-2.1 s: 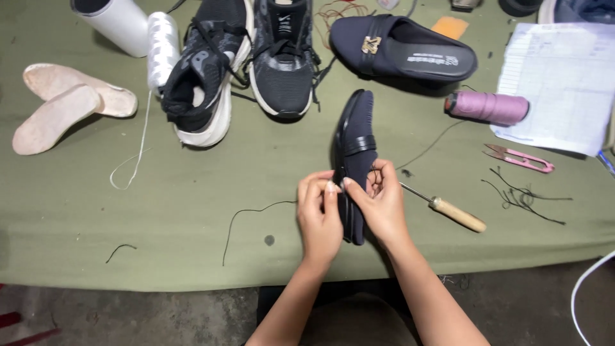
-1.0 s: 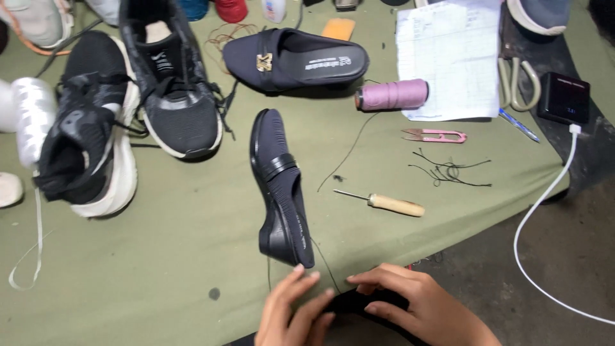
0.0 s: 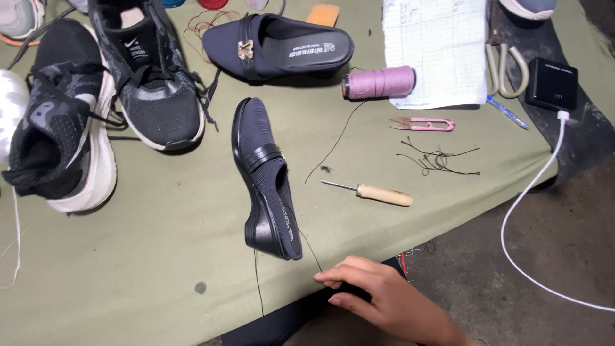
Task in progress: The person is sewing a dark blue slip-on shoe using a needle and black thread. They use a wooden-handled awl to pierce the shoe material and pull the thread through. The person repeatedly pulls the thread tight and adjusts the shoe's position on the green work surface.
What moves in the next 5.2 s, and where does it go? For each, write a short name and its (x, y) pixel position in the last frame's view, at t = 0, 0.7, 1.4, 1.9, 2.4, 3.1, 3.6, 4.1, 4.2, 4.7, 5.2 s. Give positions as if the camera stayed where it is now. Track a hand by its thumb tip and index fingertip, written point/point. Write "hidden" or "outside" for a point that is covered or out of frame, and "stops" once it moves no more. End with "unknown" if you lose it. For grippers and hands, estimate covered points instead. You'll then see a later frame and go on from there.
dark blue slip-on shoe: (266, 179) (270, 184) (270, 185) (266, 186) (271, 189) (277, 190) (279, 187) (276, 192) (278, 193) (276, 194) (273, 196)
black sewing thread: (258, 279) (258, 279) (301, 279) (285, 287) (267, 296) (280, 283) (287, 274) stops
left hand: (265, 328)/(271, 315) (258, 216)/(253, 208) (295, 313)/(289, 311) (271, 223)/(243, 198) (238, 220)/(248, 200) (278, 232)/(257, 205) (265, 227)/(263, 205) (227, 237)/(228, 222) (230, 241)/(227, 233) (230, 243)/(229, 249) (232, 243)/(212, 226)
right hand: (334, 298)/(317, 281) (289, 226)/(283, 198) (294, 217)/(293, 223) (281, 230)/(283, 244) (277, 254)/(273, 262) (278, 303)/(284, 309) (339, 255)/(332, 243) (372, 208)/(374, 188) (370, 208)/(372, 189) (370, 211)/(372, 188) (464, 166)/(468, 157)

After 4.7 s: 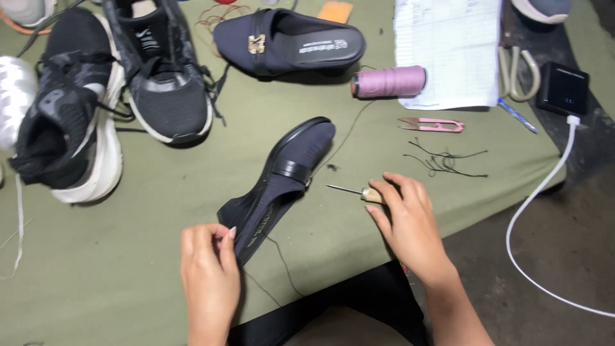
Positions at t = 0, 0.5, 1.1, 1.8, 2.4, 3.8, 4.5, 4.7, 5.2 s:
dark blue slip-on shoe: (276, 187) (275, 188) (274, 189) (273, 187) (273, 186) (268, 175) (276, 186) (271, 185) (274, 180)
wooden-handled awl: (371, 195) (375, 195) (375, 195) (375, 195) (367, 200) (333, 219) (332, 217) (290, 210) (289, 190)
black sewing thread: (284, 265) (284, 265) (284, 265) (284, 265) (284, 265) (156, 247) (162, 248) stops
left hand: (228, 234)/(227, 240) (230, 234)/(210, 216) (232, 234)/(208, 210) (230, 235)/(205, 213) (229, 255)/(213, 236) (230, 196)/(240, 186) (255, 198)/(251, 196) (252, 194)/(247, 200) (252, 206)/(247, 213)
right hand: (371, 207)/(373, 184) (467, 164)/(471, 154) (531, 103)/(604, 91) (532, 108)/(574, 93) (358, 208)/(364, 189) (311, 224)/(308, 228) (313, 205)/(305, 193) (279, 209)/(267, 192) (285, 190)/(264, 181)

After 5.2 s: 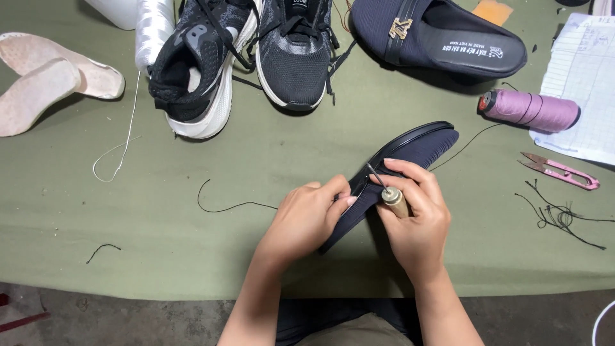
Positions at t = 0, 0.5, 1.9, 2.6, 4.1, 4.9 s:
left hand: (347, 198)/(340, 204) (344, 180)/(344, 200) (343, 179)/(351, 194) (348, 185)/(360, 190) (344, 177)/(340, 195) (339, 172)/(342, 191)

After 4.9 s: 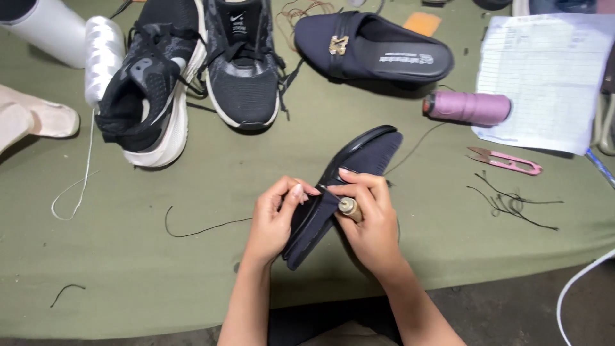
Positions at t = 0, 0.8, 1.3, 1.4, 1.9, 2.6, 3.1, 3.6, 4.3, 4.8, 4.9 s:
dark blue slip-on shoe: (336, 192) (332, 193) (336, 190) (338, 185) (340, 168) (344, 176) stops
wooden-handled awl: (347, 205) (400, 232) (357, 236) (364, 228) (405, 214) (341, 200) (337, 193) (335, 191) stops
black sewing thread: (207, 229) (253, 234) (235, 294) (234, 294) (225, 283) stops
left hand: (299, 186)/(305, 204) (228, 243)/(230, 258) (314, 222)/(312, 202) (308, 212)/(311, 197) (303, 184)/(303, 181) (309, 189)/(306, 197) (309, 185)/(303, 196) stops
right hand: (340, 206)/(331, 190) (377, 218)/(372, 212) (340, 230)/(337, 216) (342, 227)/(342, 212) (386, 212)/(388, 203) (360, 232)/(348, 203) (359, 221)/(346, 194) (363, 221)/(347, 192) (362, 211)/(352, 199) (364, 208)/(344, 185) (362, 206)/(346, 188)

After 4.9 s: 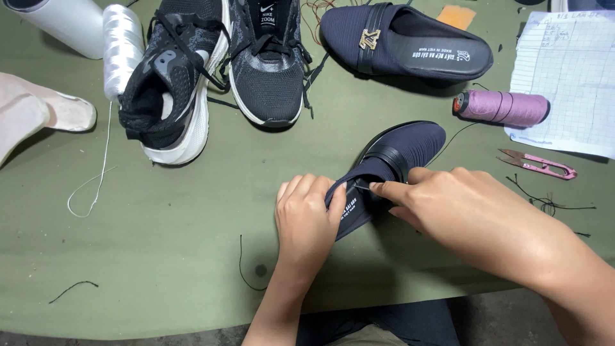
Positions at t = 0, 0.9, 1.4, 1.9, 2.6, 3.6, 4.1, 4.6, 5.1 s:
dark blue slip-on shoe: (376, 178) (376, 176) (374, 177) (376, 177) (377, 177) (377, 177) (377, 192) (372, 187) (371, 187)
wooden-handled awl: (367, 188) (372, 188) (371, 189) (374, 190) (366, 191) (371, 199) (407, 241) (399, 244) (397, 242)
left hand: (339, 184)/(330, 197) (339, 185)/(328, 201) (339, 187)/(330, 201) (340, 190)/(333, 201) (340, 190)/(332, 203) (344, 194)/(335, 203) (351, 215)/(347, 207) (342, 207)/(347, 208) (345, 216)/(341, 203)
right hand: (399, 207)/(379, 188) (427, 197)/(401, 197) (433, 197)/(405, 199) (442, 201)/(415, 205) (425, 197)/(402, 203) (417, 218)/(389, 205) (415, 263)/(388, 228) (408, 265)/(382, 230) (417, 267)/(381, 228)

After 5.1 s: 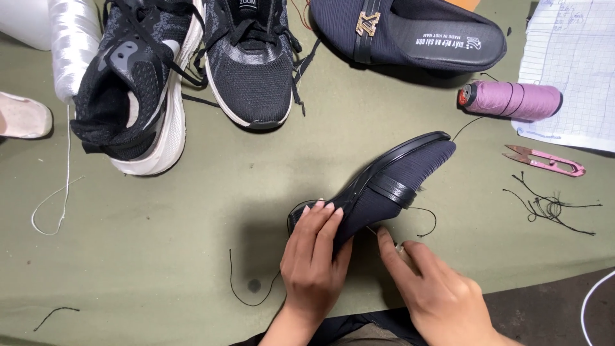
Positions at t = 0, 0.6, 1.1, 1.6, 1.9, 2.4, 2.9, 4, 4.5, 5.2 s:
dark blue slip-on shoe: (375, 197) (371, 189) (372, 188) (374, 190) (372, 188) (372, 186) (370, 188) (366, 186) (368, 187) (367, 182)
wooden-handled awl: (400, 249) (395, 242) (400, 222) (409, 243) (398, 234) (402, 239) (397, 244) (398, 229) (394, 222) (397, 242)
left hand: (347, 230)/(341, 215) (345, 220)/(340, 213) (335, 213)/(342, 215) (344, 221)/(343, 216) (342, 220)/(342, 217) (340, 216)/(339, 213) (350, 224)/(341, 216) (336, 206)/(338, 215) stops
right hand: (421, 275)/(383, 235) (412, 242)/(386, 223) (411, 238)/(389, 228) (393, 248)/(386, 234) (412, 245)/(383, 224) (430, 258)/(384, 225) (413, 250)/(382, 227) (405, 235)/(384, 227) (405, 249)/(383, 230) (386, 248)/(376, 234)

